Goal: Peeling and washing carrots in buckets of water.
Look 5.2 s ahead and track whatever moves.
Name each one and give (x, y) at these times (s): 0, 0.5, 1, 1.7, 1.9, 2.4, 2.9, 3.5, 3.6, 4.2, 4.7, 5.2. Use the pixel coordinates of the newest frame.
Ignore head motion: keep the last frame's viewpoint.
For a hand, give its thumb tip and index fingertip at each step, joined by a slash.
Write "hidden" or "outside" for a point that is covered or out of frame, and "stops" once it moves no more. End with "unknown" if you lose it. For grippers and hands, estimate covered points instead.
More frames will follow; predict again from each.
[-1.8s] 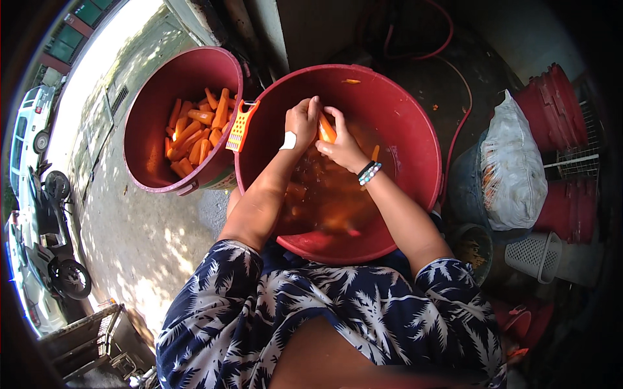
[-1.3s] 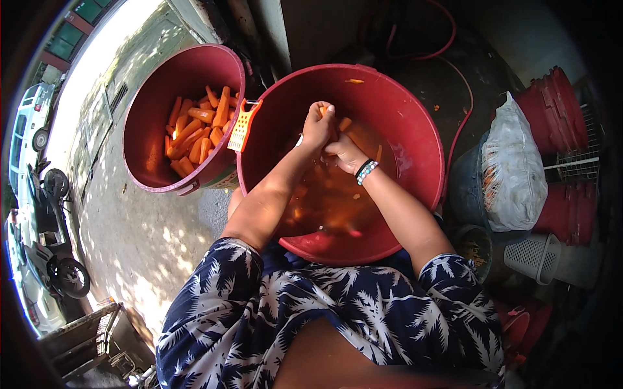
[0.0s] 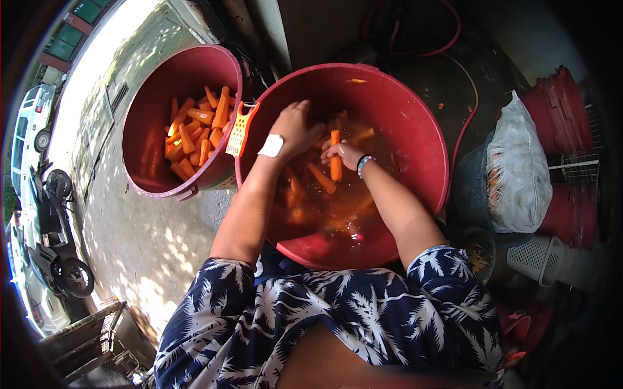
slender peeled carrot: (336, 156) (364, 167) (360, 167) (366, 132) (369, 138) (362, 136) (294, 104) (204, 74) (185, 90) (189, 117) stops
peeled carrot: hidden hidden hidden hidden hidden hidden hidden (349, 155) (349, 146) (344, 158) (340, 167) (344, 134)
left hand: (327, 126)/(313, 105) (368, 182)/(378, 181) (369, 186)/(359, 182) (354, 120)/(369, 136) (376, 148)/(376, 129) (367, 144)/(364, 134) (322, 154)/(311, 149) (239, 83)/(225, 55) (269, 96)/(270, 51) (336, 173)/(330, 171) (332, 168)/(330, 163) (327, 114)/(334, 127)
right hand: (335, 155)/(328, 149) (383, 105)/(380, 128) (351, 120)/(361, 145) (376, 92)/(373, 96) (376, 101)/(375, 108) (376, 103)/(368, 109) (351, 168)/(353, 155) (348, 163)/(346, 163) (346, 154)/(344, 153) (346, 162)/(345, 159) (348, 174)/(349, 168) (356, 114)/(353, 120)

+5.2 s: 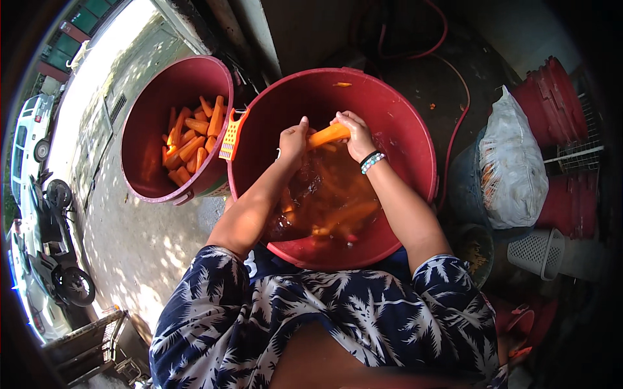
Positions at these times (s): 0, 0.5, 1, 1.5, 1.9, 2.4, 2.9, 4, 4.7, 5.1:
orange plastic peeler: (232, 135) (232, 135) (232, 135) (232, 135) (232, 135) (232, 135) (232, 135) (232, 135) (230, 142) (308, 72)
peeled carrot: (328, 135) (308, 165) (195, 129) hidden hidden hidden hidden hidden hidden hidden
thick peeled carrot: hidden hidden hidden hidden hidden (325, 144) (324, 136) (344, 119) (335, 114) (339, 113)
left hand: (311, 117)/(319, 130) (312, 115)/(323, 121) (284, 93)/(273, 75) (340, 175)/(338, 166) (317, 163)/(322, 146) (323, 155)/(323, 145) (329, 143)/(322, 126) (341, 138)/(337, 102) (342, 127)/(327, 108) (330, 127)/(323, 109)
right hand: (339, 115)/(337, 122) (321, 128)/(324, 110) (339, 125)/(343, 120) (342, 143)/(338, 136) (329, 163)/(331, 162) (331, 148)/(329, 144) (330, 138)/(326, 121) (337, 111)/(322, 114) (234, 143)/(219, 140) (302, 78)/(302, 73)

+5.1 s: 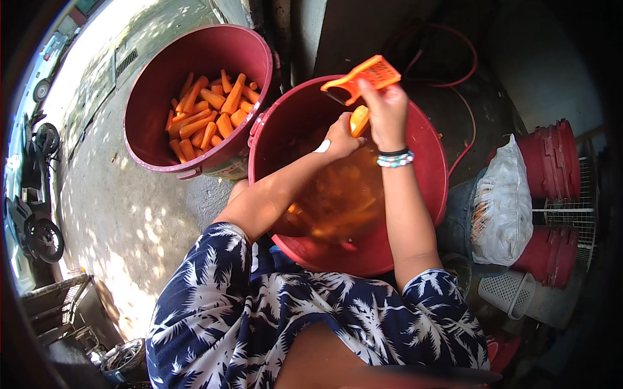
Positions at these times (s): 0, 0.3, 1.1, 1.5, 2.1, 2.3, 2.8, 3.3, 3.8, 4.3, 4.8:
orange plastic peeler: (364, 79) (385, 108) (257, 120) (253, 125) (259, 123) stops
thick peeled carrot: (359, 122) (360, 126) (364, 145) (364, 147) (339, 118) (244, 61) (219, 79) stops
stout peeled carrot: hidden hidden hidden hidden hidden hidden hidden hidden (372, 129) (359, 136) (351, 143)
left hand: (355, 135)/(350, 115) (361, 142)/(355, 119) (369, 154)/(361, 141) (367, 156)/(360, 140) (338, 94)/(360, 102) (248, 45)/(244, 41) (341, 155)/(336, 139) (336, 153)/(335, 134) (360, 156)/(356, 153) (364, 153)/(361, 142) (361, 143)/(358, 137)
right hand: (354, 83)/(355, 78) (385, 108)/(394, 97) (261, 121)/(254, 119) (256, 136)/(251, 133) (257, 189)/(249, 185) (337, 164)/(335, 161) (349, 183)/(352, 178) (345, 161)/(353, 160) (371, 117)/(372, 115) (369, 120)/(361, 126) (348, 143)/(348, 122)

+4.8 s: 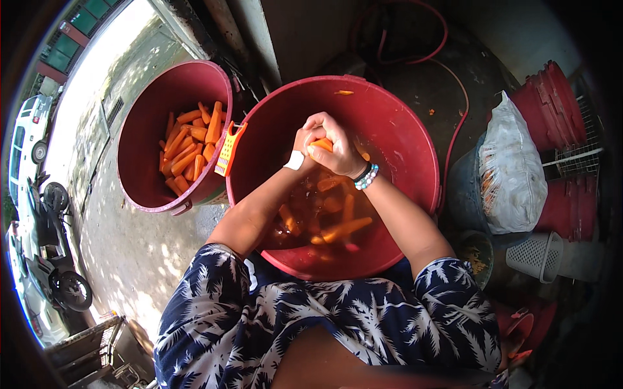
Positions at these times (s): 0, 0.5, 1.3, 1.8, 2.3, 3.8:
stout peeled carrot: (321, 146) (327, 131) (184, 91) (187, 137) (187, 137) hidden
short peeled carrot: hidden hidden hidden (318, 146) (336, 145) hidden
left hand: (333, 144)/(330, 138) (343, 150)/(341, 137) (216, 95)/(203, 91) (325, 166)/(317, 143) (347, 157)/(346, 148) (195, 86)/(184, 82)
right hand: (310, 149)/(306, 129) (313, 130)/(316, 124) (352, 170)/(359, 166) (324, 142)/(327, 140) (341, 101)/(323, 101) (344, 231)/(341, 225)

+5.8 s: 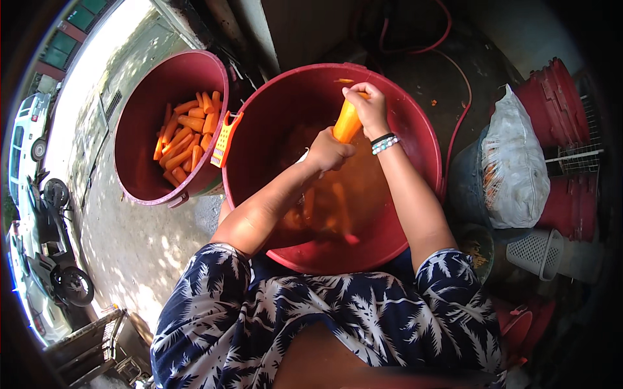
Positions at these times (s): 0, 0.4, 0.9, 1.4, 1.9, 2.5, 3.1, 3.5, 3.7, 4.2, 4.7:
large tapered carrot: (349, 119) (349, 118) (344, 110) (355, 121) (358, 106) (171, 115) (173, 164) stops
handful of peeled carrots: hidden hidden hidden hidden hidden hidden hidden hidden (321, 151) (325, 99) (314, 110)
left hand: (353, 149)/(347, 140) (347, 147)/(337, 130) (352, 144)/(343, 140) (358, 125)/(358, 139) (339, 112)/(344, 127) (303, 103)/(319, 114) (314, 134)/(303, 129) (311, 135)/(299, 125) (327, 107)/(316, 98) (327, 92)/(325, 81) (281, 77)/(291, 81)
right hand: (346, 92)/(350, 92) (346, 94)/(356, 93) (328, 104)/(347, 89) (371, 86)/(359, 83) (379, 79)/(376, 73) (289, 68)/(279, 70) (334, 142)/(334, 130) (320, 180)/(323, 174) (314, 151)/(308, 153) (336, 118)/(344, 106) (319, 119)/(322, 102)

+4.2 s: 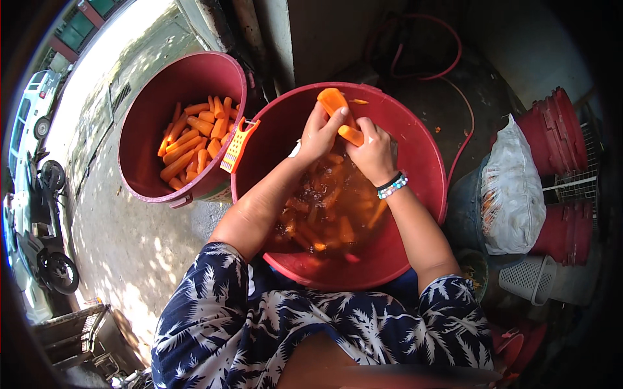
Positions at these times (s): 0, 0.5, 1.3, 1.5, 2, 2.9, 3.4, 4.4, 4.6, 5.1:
handful of peeled carrots: (341, 117) (329, 126) (333, 121) (329, 129) (330, 131) hidden hidden hidden hidden hidden
handful of peeled carrots: hidden hidden hidden hidden hidden hidden (318, 80) (211, 120) stops
left hand: (344, 109)/(342, 99) (300, 90)/(309, 95) (333, 104)/(328, 94) (324, 100)/(322, 99) (324, 105)/(323, 97) (338, 151)/(334, 123) (340, 182)/(332, 184) (328, 178)/(325, 174) (331, 179)/(334, 174) (340, 174)/(332, 175)
right hand: (349, 136)/(358, 125) (333, 135)/(338, 119) (344, 136)/(341, 112) (332, 145)/(334, 105) (348, 123)/(332, 112) (343, 182)/(352, 175) (287, 74)/(288, 74) (341, 161)/(347, 159) (333, 161)/(338, 160) (330, 154)/(330, 159)

